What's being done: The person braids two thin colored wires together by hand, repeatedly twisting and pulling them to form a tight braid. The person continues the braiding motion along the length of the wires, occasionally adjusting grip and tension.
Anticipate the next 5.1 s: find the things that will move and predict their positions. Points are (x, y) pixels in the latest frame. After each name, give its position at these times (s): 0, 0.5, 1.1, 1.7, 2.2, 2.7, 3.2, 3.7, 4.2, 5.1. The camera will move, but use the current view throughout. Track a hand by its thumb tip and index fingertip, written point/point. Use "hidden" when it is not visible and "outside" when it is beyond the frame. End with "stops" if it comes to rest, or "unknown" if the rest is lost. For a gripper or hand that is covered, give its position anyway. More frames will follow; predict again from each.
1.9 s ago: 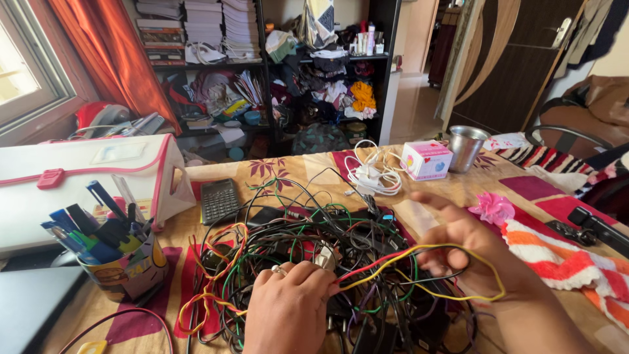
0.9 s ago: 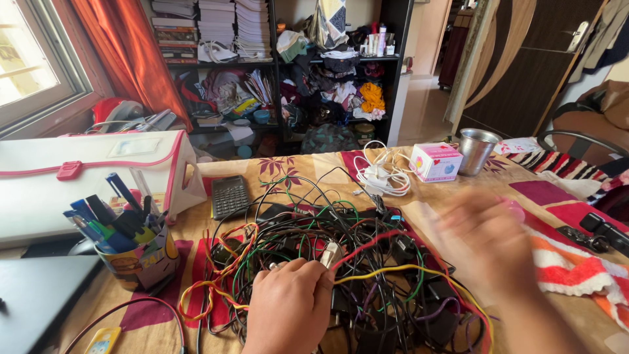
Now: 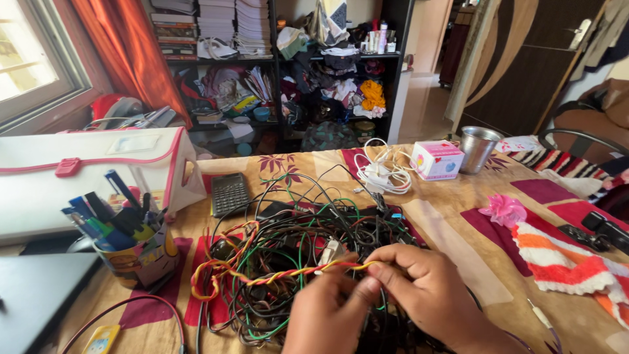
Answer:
red and yellow twisted wire pair: (305, 270) (302, 276) (320, 243) (305, 277) (307, 285) (309, 281) (304, 270) (301, 270) (268, 257) (278, 263)
left hand: (371, 281)/(359, 261) (363, 285)/(361, 280) (381, 307)/(371, 305) (354, 276)/(351, 278) (352, 276)/(342, 281) (359, 283)/(350, 279) (344, 268)/(336, 274) (334, 263)/(323, 269) (287, 244)/(277, 252) (314, 250)/(302, 259)
right hand: (375, 269)/(368, 265) (373, 271)/(374, 273) (390, 256)/(389, 257) (375, 268)/(383, 271) (362, 297)/(367, 262) (362, 291)/(363, 280) (368, 275)/(372, 266) (365, 290)/(360, 270) (441, 262)/(436, 237) (346, 323)/(325, 300)

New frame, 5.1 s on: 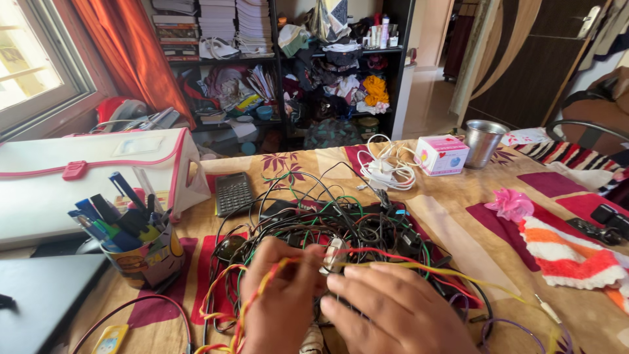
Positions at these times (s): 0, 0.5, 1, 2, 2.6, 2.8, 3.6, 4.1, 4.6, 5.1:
red and yellow twisted wire pair: (283, 263) (306, 281) (314, 274) (315, 276) (303, 268) (303, 269) (317, 278) (308, 276) (324, 294) (316, 280)
left hand: (318, 249)/(307, 259) (348, 276)/(339, 279) (347, 283)/(344, 283) (363, 286)/(360, 286) (321, 255)/(326, 253) (327, 256)/(331, 256) (348, 271)/(345, 266) (338, 266)/(332, 267) (370, 288)/(365, 283) (355, 272)/(352, 275)
right hand: (351, 322)/(330, 299) (389, 286)/(370, 272) (376, 294)/(368, 303) (379, 287)/(373, 272) (389, 271)/(390, 254) (382, 273)/(375, 252) (379, 275)/(381, 267) (381, 285)/(385, 274) (390, 287)/(388, 279) (385, 292)/(380, 286)

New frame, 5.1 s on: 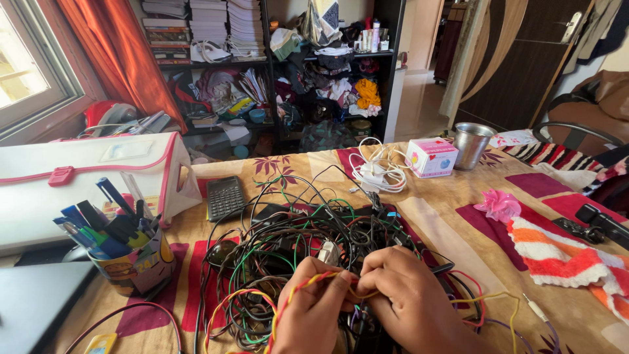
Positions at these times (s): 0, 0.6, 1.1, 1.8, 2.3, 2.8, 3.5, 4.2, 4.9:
red and yellow twisted wire pair: (305, 283) (297, 270) (239, 243) (239, 252) (228, 219) (120, 254) (255, 253) (259, 272) (277, 280)
left hand: (345, 273)/(342, 277) (326, 261)/(322, 267) (249, 242)/(249, 244) (267, 246)/(268, 247) (272, 211)/(266, 217) (148, 233)/(154, 239) (288, 251)/(286, 254) (317, 269)/(313, 272) (334, 274)/(337, 277)
right hand: (374, 294)/(369, 288) (390, 265)/(388, 255) (431, 223)/(425, 216) (393, 233)/(384, 224) (407, 217)/(369, 217) (479, 228)/(535, 232) (451, 291)/(436, 294) (364, 272)/(352, 252) (345, 257)/(352, 249)

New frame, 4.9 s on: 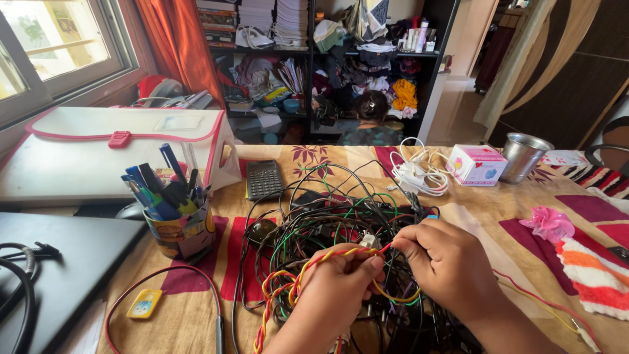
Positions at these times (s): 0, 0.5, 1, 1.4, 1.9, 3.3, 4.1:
red and yellow twisted wire pair: (322, 257) (320, 248) (315, 238) (320, 251) (322, 246) (275, 230) (316, 250)
left hand: (380, 259)/(381, 263) (368, 249)/(369, 254) (351, 237)/(358, 246) (377, 257)/(373, 260) (367, 248)/(366, 259) (321, 221)/(318, 231) (365, 244)/(356, 257)
right hand: (396, 243)/(403, 237) (397, 253)/(401, 239) (392, 263)/(388, 246) (399, 252)/(399, 243) (382, 278)/(382, 238) (589, 237)/(590, 220) (383, 285)/(384, 271)

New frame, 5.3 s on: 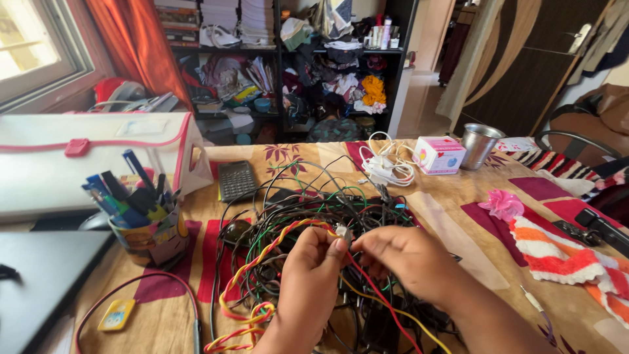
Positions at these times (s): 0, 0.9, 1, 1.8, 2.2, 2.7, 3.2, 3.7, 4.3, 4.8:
red and yellow twisted wire pair: (290, 228) (281, 243) (279, 246) (251, 234) (264, 243) (276, 246) (281, 248) (290, 254) (282, 261) (277, 250)
left hand: (344, 239)/(343, 239) (325, 231)/(329, 234) (327, 234)/(330, 240) (291, 222)/(292, 230) (313, 226)/(308, 239) (327, 231)/(323, 239) (344, 236)/(350, 241) (353, 242)/(354, 251) (352, 243)/(358, 259) (348, 244)/(348, 250)
right hand: (362, 251)/(354, 256) (348, 283)/(353, 270) (350, 281)/(353, 279) (503, 254)/(505, 249) (521, 214)/(518, 200) (351, 270)/(342, 247) (361, 252)/(355, 247) (365, 248)/(368, 244) (384, 270)/(372, 250) (368, 248)/(370, 245)

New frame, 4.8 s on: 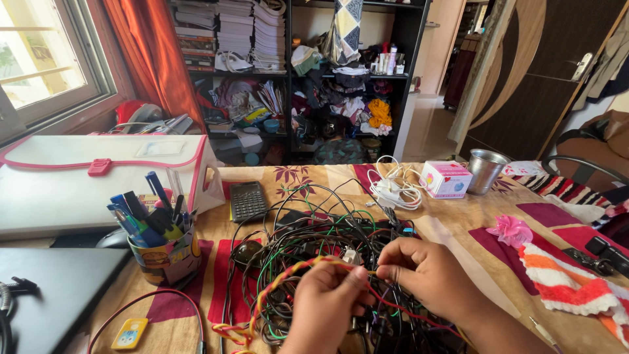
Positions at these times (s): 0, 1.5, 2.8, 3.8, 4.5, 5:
red and yellow twisted wire pair: (290, 270) (287, 266) (298, 286) (294, 279) (295, 289) (285, 260)
left hand: (360, 267)/(360, 273) (347, 259)/(355, 257) (356, 261)/(356, 268) (364, 264)/(358, 264) (375, 277)/(381, 270) (356, 263)/(356, 268)
right hand: (380, 271)/(382, 268) (374, 271)/(385, 261) (385, 298)/(373, 268) (410, 244)/(396, 260) (391, 278)/(386, 277) (375, 302)/(382, 325)

